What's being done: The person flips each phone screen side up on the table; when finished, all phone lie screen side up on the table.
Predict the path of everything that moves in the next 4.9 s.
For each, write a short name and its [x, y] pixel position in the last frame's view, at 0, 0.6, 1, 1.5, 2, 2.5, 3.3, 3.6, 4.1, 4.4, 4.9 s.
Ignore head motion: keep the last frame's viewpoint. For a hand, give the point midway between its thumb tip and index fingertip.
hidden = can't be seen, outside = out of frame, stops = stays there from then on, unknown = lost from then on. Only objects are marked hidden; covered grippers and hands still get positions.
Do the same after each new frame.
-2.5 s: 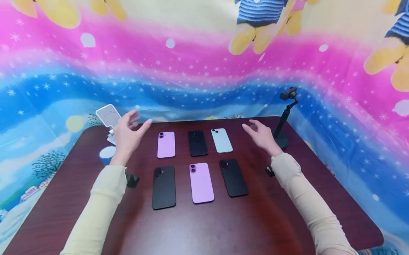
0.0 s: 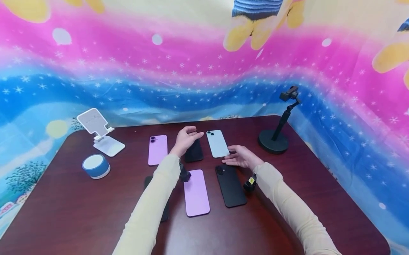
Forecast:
left hand: [197, 131] [201, 131] [203, 129] [203, 129] [206, 129] [205, 131] [203, 133] [203, 133] [206, 133] [207, 138] [208, 138]
right hand: [225, 148] [226, 148] [228, 149] [228, 149] [228, 150] [227, 151] [216, 154] [214, 154] [214, 154] [214, 154] [214, 149]

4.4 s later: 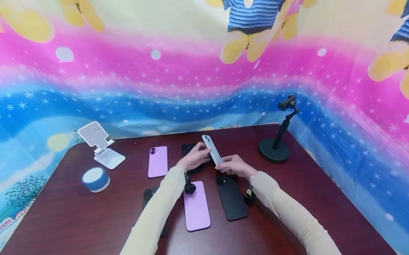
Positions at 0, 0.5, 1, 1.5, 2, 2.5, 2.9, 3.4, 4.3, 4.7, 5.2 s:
left hand: [206, 147] [208, 148] [210, 145] [205, 146] [208, 148] [209, 151] [209, 152] [209, 154] stops
right hand: [214, 163] [214, 159] [213, 146] [219, 142] [223, 142] [223, 143] [223, 146] [222, 150] stops

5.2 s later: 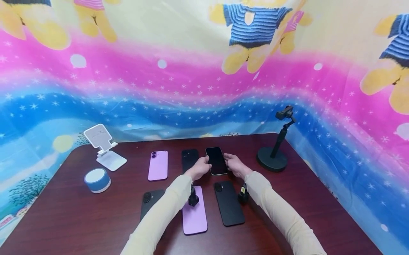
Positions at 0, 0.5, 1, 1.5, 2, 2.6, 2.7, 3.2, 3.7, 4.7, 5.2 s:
left hand: [207, 161] [199, 155] [183, 150] [175, 149] [183, 149] [182, 150] [182, 149] [175, 151] [178, 153] [180, 147] [180, 148]
right hand: [222, 158] [224, 154] [203, 166] [198, 174] [198, 173] [198, 175] [197, 175] [195, 176] [192, 173] [186, 173] [187, 172]

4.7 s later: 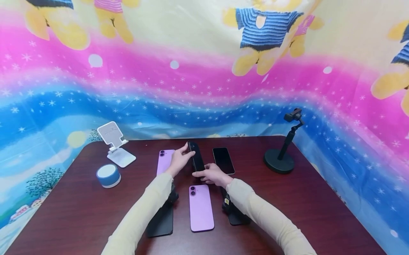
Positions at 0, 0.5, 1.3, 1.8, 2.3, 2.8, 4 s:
left hand: [188, 146] [188, 147] [190, 148] [193, 149] [192, 149] [188, 152] [188, 157]
right hand: [194, 171] [194, 170] [194, 164] [194, 154] [196, 153] [201, 153] [203, 158]

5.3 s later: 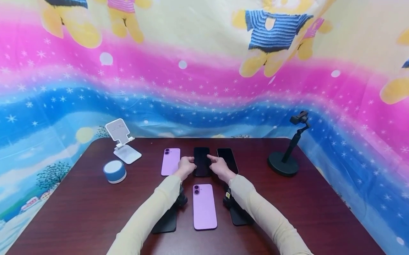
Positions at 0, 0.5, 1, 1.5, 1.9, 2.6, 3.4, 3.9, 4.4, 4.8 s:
left hand: [192, 160] [190, 163] [191, 162] [190, 162] [191, 163] [191, 163] [169, 151] [161, 149] stops
right hand: [206, 161] [207, 160] [208, 161] [208, 161] [208, 161] [207, 162] [183, 170] [176, 174] stops

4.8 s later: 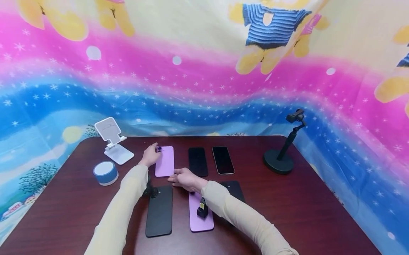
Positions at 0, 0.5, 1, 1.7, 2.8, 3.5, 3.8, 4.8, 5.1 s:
right hand: [170, 175] [168, 175] [165, 172] [162, 171] [164, 165] [167, 154] [169, 153] [174, 150] [175, 155]

